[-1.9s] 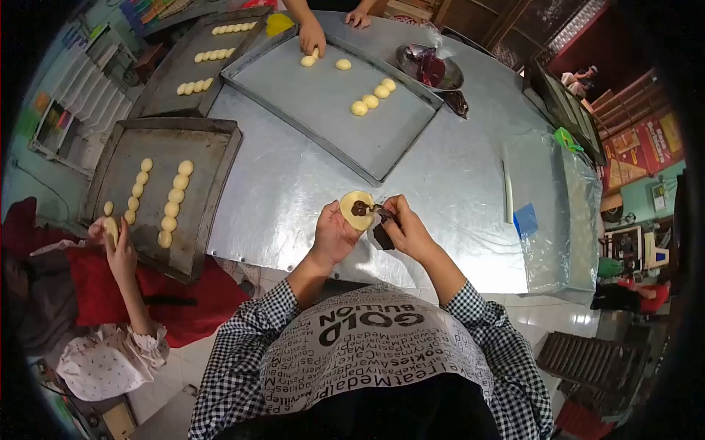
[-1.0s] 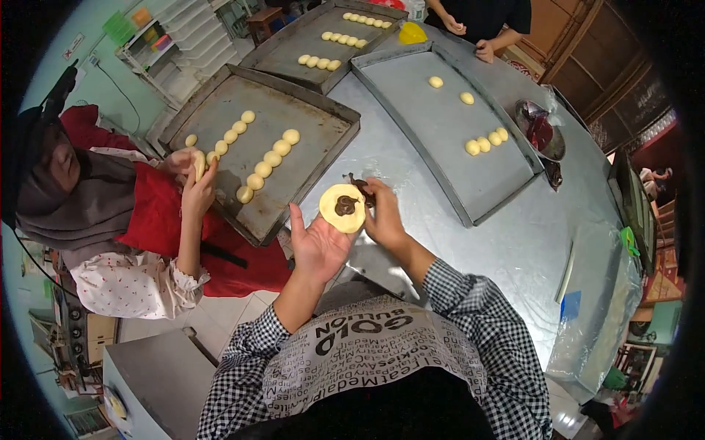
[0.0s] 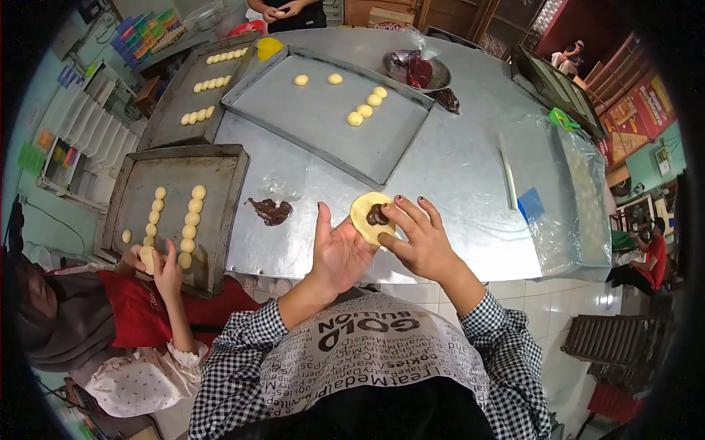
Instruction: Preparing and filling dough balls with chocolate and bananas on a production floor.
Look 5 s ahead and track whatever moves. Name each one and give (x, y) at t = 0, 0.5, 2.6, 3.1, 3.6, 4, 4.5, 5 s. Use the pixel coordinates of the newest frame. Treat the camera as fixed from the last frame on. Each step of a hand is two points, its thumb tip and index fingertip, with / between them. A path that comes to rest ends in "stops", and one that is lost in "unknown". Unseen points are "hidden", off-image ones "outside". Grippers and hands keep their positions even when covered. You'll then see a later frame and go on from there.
chocolate-filled dough ball: (373, 217) (392, 237) (398, 235) (398, 235) (390, 229) (376, 235) (377, 229) (372, 235)
left hand: (317, 204)/(381, 200) (348, 226)/(399, 222) (383, 239)/(403, 220) (366, 244)/(397, 218) (343, 236)/(380, 207) (331, 217)/(377, 203) (341, 214)/(382, 203) (360, 217)/(377, 202)
right hand: (394, 244)/(387, 238) (410, 237)/(413, 225) (404, 248)/(408, 222) (410, 237)/(413, 232) (396, 235)/(401, 222) (388, 245)/(388, 229) (387, 244)/(387, 230) (386, 252)/(384, 229)

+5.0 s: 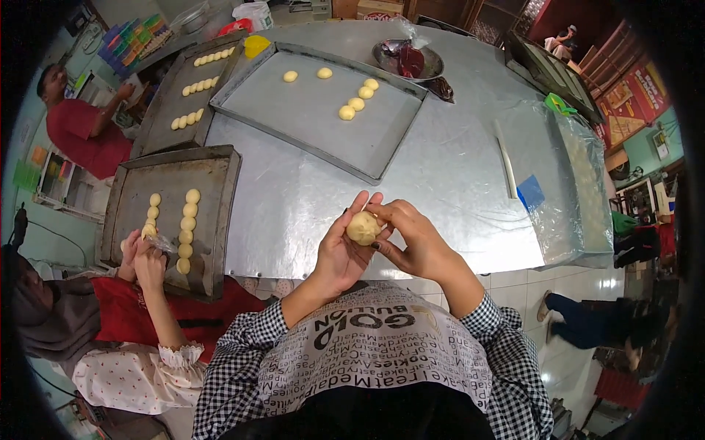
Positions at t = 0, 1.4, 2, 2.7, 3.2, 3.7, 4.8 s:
chocolate-filled dough ball: (362, 228) (398, 240) (433, 255) (453, 211) hidden hidden hidden
left hand: (348, 209)/(367, 193) (369, 212)/(393, 202) (411, 232)/(425, 223) (344, 239)/(337, 215) (335, 242)/(338, 227) stops
right hand: (378, 245)/(374, 220) (406, 235)/(401, 223) (422, 247)/(422, 233) (455, 216)/(459, 199) (438, 203)/(441, 202) (439, 219)/(441, 216) (444, 215)/(449, 213)

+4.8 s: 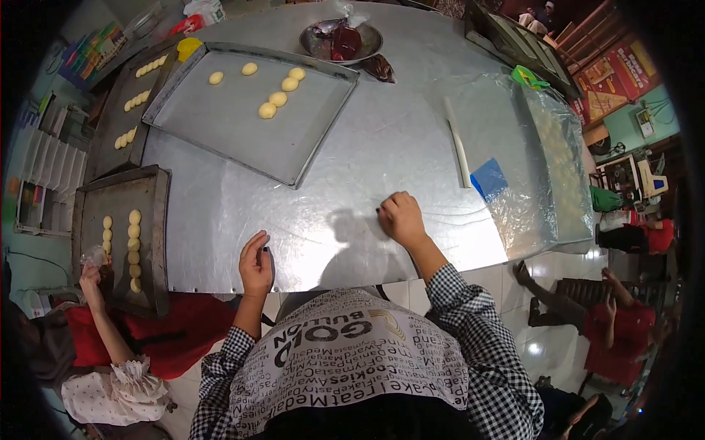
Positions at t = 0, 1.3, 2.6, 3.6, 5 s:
chocolate-filled dough ball: hidden (403, 222) (403, 222) (199, 223) (113, 208)
left hand: (262, 253)/(266, 237) (263, 250)/(266, 237) (270, 248)/(272, 233) (159, 304)/(152, 299) (97, 285)/(95, 283)
right hand: (382, 212)/(387, 210) (427, 199)/(424, 197) (435, 196)/(431, 189) (222, 207)/(217, 206) (112, 214)/(116, 207)

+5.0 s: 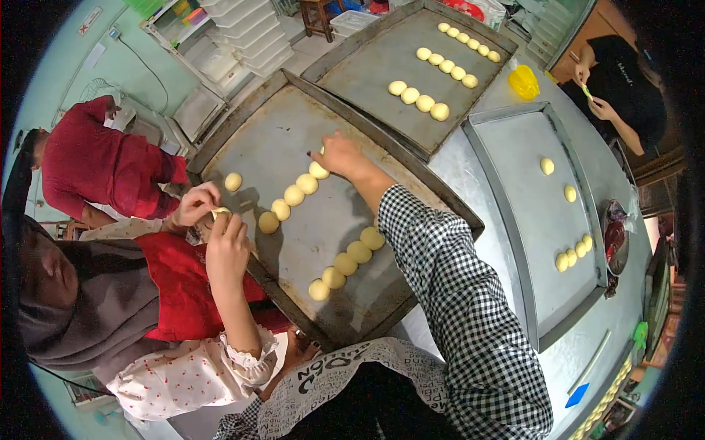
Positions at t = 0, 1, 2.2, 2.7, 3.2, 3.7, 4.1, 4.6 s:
plain dough ball: (562, 262) (562, 262) (562, 262) (562, 262) (562, 262) (562, 262) (549, 243) (554, 245)
left hand: (231, 232)/(229, 226) (220, 198)/(230, 191) (277, 209)/(258, 211) (278, 200)/(255, 201) (445, 360)/(459, 345) (551, 290)/(560, 276) (547, 255)/(550, 230) (555, 243)/(551, 240)
right hand: (313, 153)/(321, 146) (329, 146)/(334, 152) (471, 373)/(459, 359) (463, 364)/(454, 352) (485, 375)/(486, 363) (506, 395)/(518, 386) (502, 395)/(516, 386) (499, 394)/(513, 385)

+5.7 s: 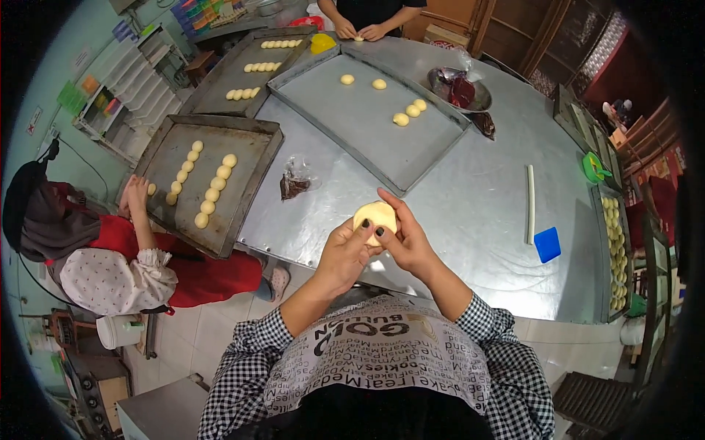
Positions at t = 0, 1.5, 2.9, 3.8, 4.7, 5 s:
plain dough ball: (374, 222) (357, 236) (391, 238) (374, 223) (280, 238) (253, 255)
left hand: (366, 222)/(384, 213) (334, 219)/(364, 222) (378, 218)/(400, 229) (359, 245)/(380, 222) (284, 265)/(290, 226) (259, 276)/(260, 242)
right hand: (378, 232)/(382, 189) (367, 230)/(355, 224) (412, 224)/(401, 219) (381, 242)/(387, 204) (331, 201)/(330, 199) (299, 169)/(301, 166)

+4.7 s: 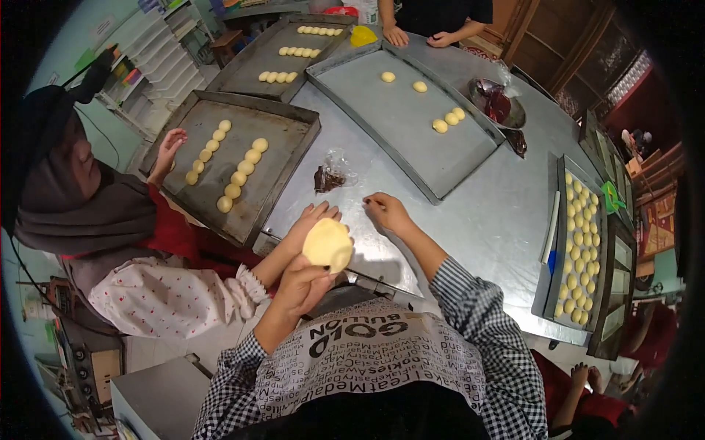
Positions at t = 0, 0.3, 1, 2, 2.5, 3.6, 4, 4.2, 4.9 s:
chocolate piping bag: (328, 178) (325, 178) (376, 197) (481, 289) (481, 258) (475, 272) (483, 271) (483, 273) (478, 264)
plain dough ball: (327, 245) (299, 260) (317, 241) (435, 221) (411, 224) (438, 238) (449, 248) (449, 250) (449, 257)
left hand: (329, 271)/(335, 231) (302, 280)/(303, 244) (316, 265)/(326, 223) (430, 239)/(444, 206) (410, 237)/(417, 209) (429, 228)/(446, 229) (441, 268)/(457, 245) (441, 270)/(459, 246) (444, 276)/(462, 255)
right hand: (367, 203)/(365, 201) (336, 166)/(336, 163) (387, 190)/(382, 183) (473, 282)/(470, 269) (474, 253)/(473, 230) (459, 268)/(460, 248) (470, 272)/(470, 253) (471, 276)/(470, 256) (478, 267)/(477, 260)

